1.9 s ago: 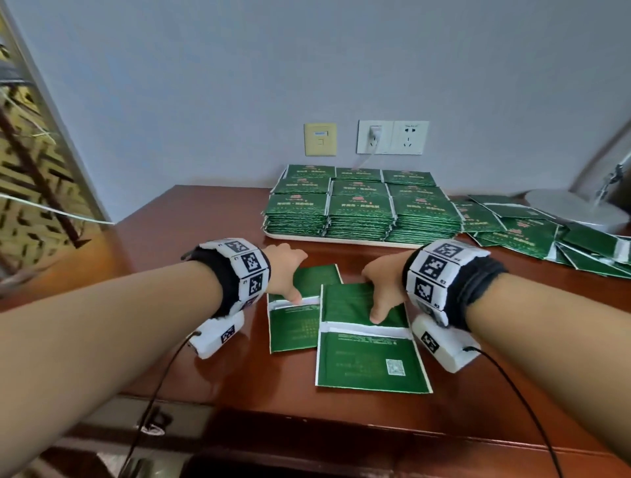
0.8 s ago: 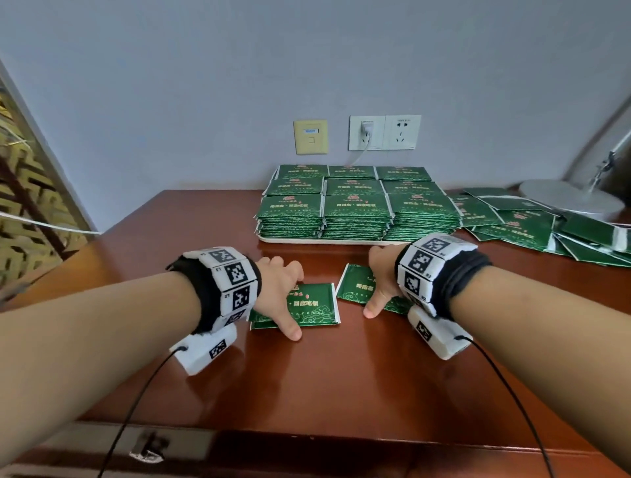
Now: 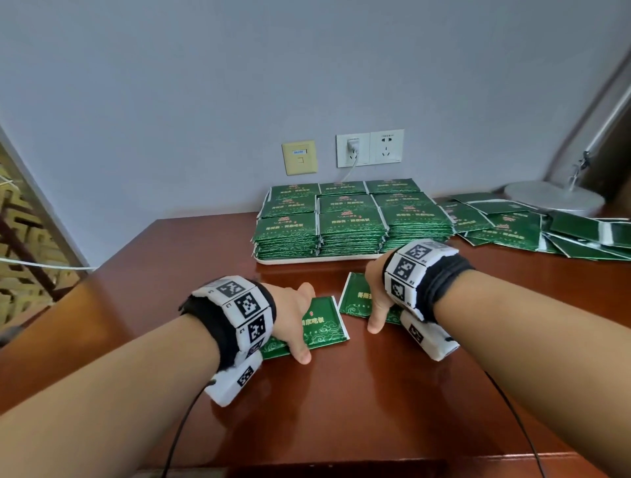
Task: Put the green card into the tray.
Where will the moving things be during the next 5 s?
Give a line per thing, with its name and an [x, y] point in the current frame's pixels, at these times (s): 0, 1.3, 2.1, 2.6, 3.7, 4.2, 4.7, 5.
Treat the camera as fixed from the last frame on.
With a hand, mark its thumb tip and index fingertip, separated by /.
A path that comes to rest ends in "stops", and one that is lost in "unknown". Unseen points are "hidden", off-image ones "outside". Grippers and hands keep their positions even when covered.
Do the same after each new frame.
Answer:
green folding card: [311, 326] [293, 220] [291, 221] hidden [282, 221] stops
green folding card: [370, 299] [340, 214] [341, 219] hidden [349, 217] stops
green folding card: hidden hidden hidden hidden hidden hidden [478, 256] [463, 277]
green folding card: [513, 231] [513, 231] [513, 231] [513, 231] [513, 231] [518, 243] [500, 262] [490, 288]
left hand: [306, 366]/[306, 307] [295, 249]/[302, 204] [286, 241]/[296, 207] [378, 233]/[390, 196] [514, 278]/[484, 260] [509, 304]/[488, 279] [502, 318]/[494, 287] [475, 335]/[464, 313]
right hand: [368, 327]/[382, 292] [346, 241]/[339, 198] [355, 237]/[338, 204] [415, 243]/[414, 203] [520, 267]/[520, 260] [530, 279]/[545, 279] [514, 291]/[515, 273] [494, 305]/[497, 288]

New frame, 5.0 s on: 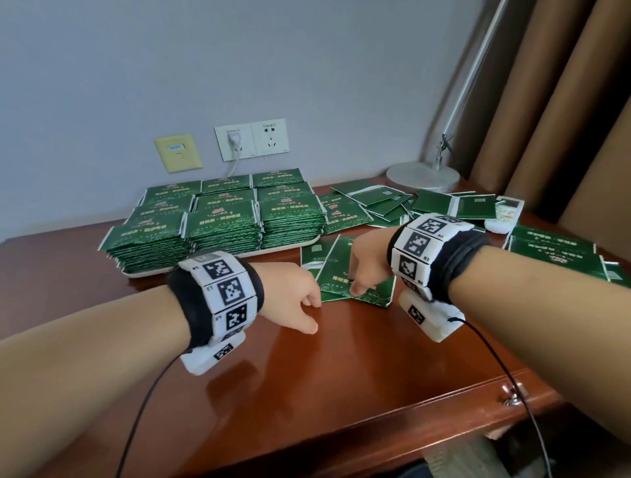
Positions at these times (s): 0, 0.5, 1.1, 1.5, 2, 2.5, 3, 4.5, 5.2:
green folding card: [317, 268] [206, 320] [192, 326] [202, 322] [168, 303] [180, 313] [190, 316] [287, 205] [289, 204]
green folding card: [355, 271] [265, 303] [247, 301] [254, 295] [248, 268] [258, 286] [265, 286] [290, 190] [289, 189]
left hand: [323, 323]/[324, 301] [221, 384]/[223, 362] [194, 310]/[191, 276] [199, 315]/[193, 264] [157, 288]/[146, 278] [182, 340]/[184, 287] [198, 349]/[196, 293] [278, 219]/[273, 196] [288, 216]/[288, 198]
right hand: [346, 290]/[356, 272] [265, 331]/[267, 306] [244, 338]/[227, 266] [241, 298]/[239, 277] [240, 236]/[250, 246] [252, 311]/[248, 265] [255, 323]/[263, 265] [282, 193]/[280, 165] [292, 186]/[273, 179]

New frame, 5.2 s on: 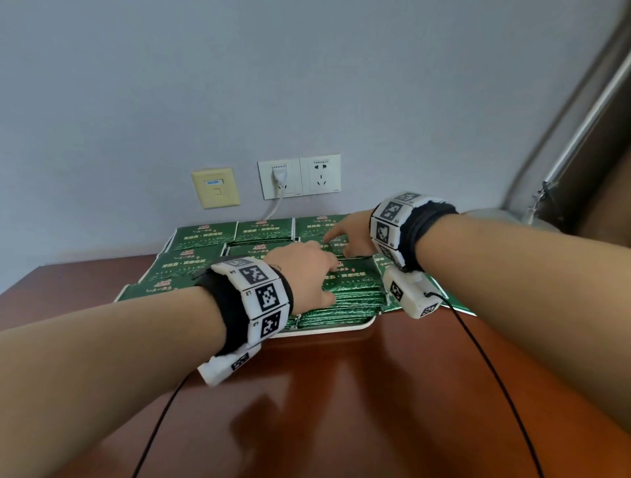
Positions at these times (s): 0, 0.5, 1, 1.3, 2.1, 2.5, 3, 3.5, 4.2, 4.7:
green folding card: [410, 279] [410, 279] [409, 277] [415, 283] [428, 330] [422, 368] [311, 443] outside [167, 434] [138, 419]
green folding card: hidden hidden hidden hidden [511, 344] [525, 389] [438, 454] [225, 455] [300, 423] [281, 405]
left hand: [338, 294]/[338, 264] [425, 329]/[418, 308] [427, 339]/[422, 305] [422, 346]/[413, 340] [430, 423]/[420, 388] [422, 476]/[420, 411] outside outside outside/[160, 374] [132, 447]/[137, 381]
right hand: [345, 247]/[321, 232] [469, 291]/[456, 272] [475, 337]/[465, 319] [472, 343]/[463, 327] [495, 427]/[471, 383] outside/[470, 422] outside outside [253, 448]/[285, 364] [262, 382]/[276, 352]

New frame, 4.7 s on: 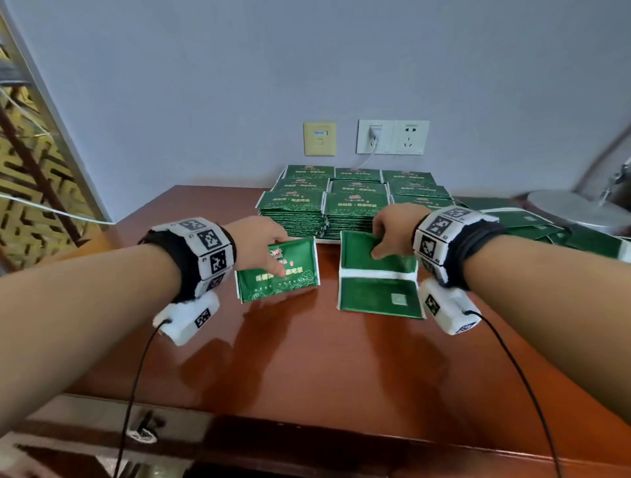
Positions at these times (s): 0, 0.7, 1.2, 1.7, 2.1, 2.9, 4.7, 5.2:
green folding card: [279, 269] [299, 284] [303, 283] [299, 247] [304, 188] [316, 154] hidden [309, 169]
green folding card: [380, 275] [366, 278] [357, 276] [352, 256] [361, 197] [358, 154] hidden [360, 172]
left hand: [289, 271]/[285, 241] [306, 310]/[298, 257] [306, 312]/[299, 263] [297, 284]/[308, 226] [298, 221]/[311, 167] [313, 176]/[316, 142] [497, 198]/[505, 176] unknown
right hand: [370, 255]/[379, 241] [354, 301]/[375, 259] [358, 301]/[358, 251] [363, 295]/[358, 238] [368, 228]/[369, 181] [368, 178]/[367, 145] [550, 211]/[526, 187] [537, 249]/[529, 245]

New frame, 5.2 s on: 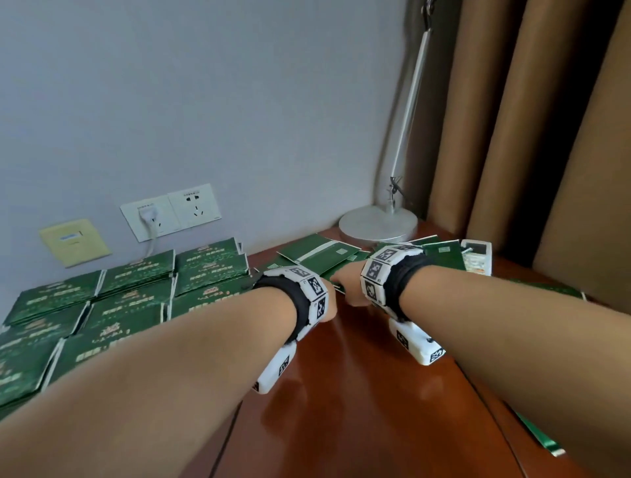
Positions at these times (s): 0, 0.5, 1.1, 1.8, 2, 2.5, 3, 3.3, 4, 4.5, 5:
green folding card: [283, 285] [287, 279] [290, 354] outside [240, 464] [252, 434] [236, 422] [213, 461] [226, 476] [138, 352] [127, 280]
green folding card: [317, 253] [328, 262] [336, 311] [324, 357] [326, 351] [339, 330] [333, 322] [331, 353] [312, 351] [238, 301] [205, 243]
right hand: [347, 296]/[342, 290] [349, 297]/[337, 307] [352, 365]/[325, 377] [307, 404]/[305, 349] [307, 398]/[306, 340] [329, 323]/[343, 307] [326, 330]/[338, 301] [304, 381]/[317, 338] [315, 404]/[322, 325] [249, 350]/[242, 278] [213, 272]/[210, 230]

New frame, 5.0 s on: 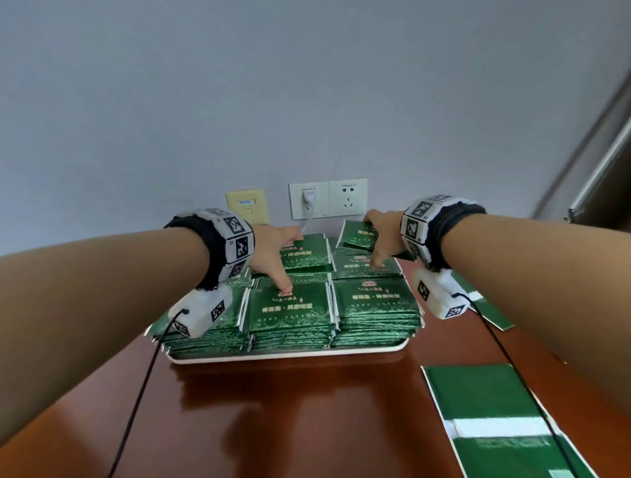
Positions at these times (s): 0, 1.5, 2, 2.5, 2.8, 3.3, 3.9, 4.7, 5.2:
green folding card: [304, 253] [296, 271] stops
green folding card: [498, 426] [496, 412] [483, 409] [426, 442] [344, 462] [255, 453] [259, 440] [239, 421] [238, 453]
green folding card: hidden [493, 299] [491, 324] [485, 395] [456, 477] outside [352, 447] [349, 433] [344, 469]
left hand: [291, 291]/[301, 234] [510, 469]/[524, 408] [490, 464]/[506, 401] outside/[452, 447] outside/[365, 466] outside/[269, 461] [251, 448]/[259, 429] [210, 436]/[198, 384] outside/[224, 416]
right hand: [372, 266]/[370, 224] [510, 335]/[500, 317] [502, 360]/[493, 355] [500, 430]/[481, 411] outside outside [331, 423]/[323, 369] [336, 403]/[333, 368] outside/[339, 400]

